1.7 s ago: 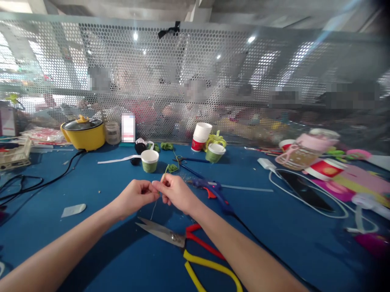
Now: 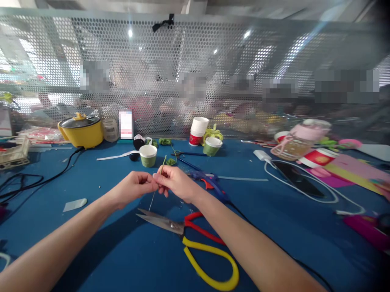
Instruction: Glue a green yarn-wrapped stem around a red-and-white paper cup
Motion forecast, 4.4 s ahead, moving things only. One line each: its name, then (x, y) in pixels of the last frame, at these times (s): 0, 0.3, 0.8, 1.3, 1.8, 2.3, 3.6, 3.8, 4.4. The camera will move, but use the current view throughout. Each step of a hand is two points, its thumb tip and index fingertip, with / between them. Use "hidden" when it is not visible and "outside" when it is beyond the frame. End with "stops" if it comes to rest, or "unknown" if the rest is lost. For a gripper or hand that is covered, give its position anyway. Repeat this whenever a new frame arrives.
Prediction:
green yarn-wrapped wire stem: (157, 182) (156, 185) (154, 188) (152, 188) (153, 189) (154, 187) stops
left hand: (161, 184)/(157, 190) (156, 188)/(155, 194) (155, 191)/(154, 198) (156, 192)/(152, 197) (157, 194)/(155, 197) (155, 195)/(152, 197) (154, 192)/(150, 196) stops
right hand: (152, 174)/(157, 180) (150, 177)/(156, 183) (145, 183)/(155, 188) (146, 184)/(154, 187) stops

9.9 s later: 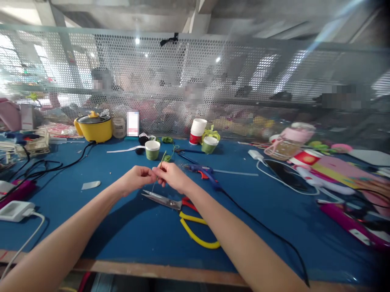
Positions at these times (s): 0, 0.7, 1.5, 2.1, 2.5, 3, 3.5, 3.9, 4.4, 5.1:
green yarn-wrapped wire stem: (158, 172) (159, 173) (157, 170) (156, 171) (157, 172) (158, 170) (157, 170) (158, 169) (158, 170) (163, 164)
right hand: (152, 169)/(157, 175) (151, 169)/(160, 175) (151, 168)/(156, 173) (150, 169)/(155, 174) (151, 169)/(157, 174) (150, 170)/(157, 177) (151, 170)/(156, 175) (151, 169)/(158, 175) (150, 169)/(158, 176) (160, 155)/(161, 162)

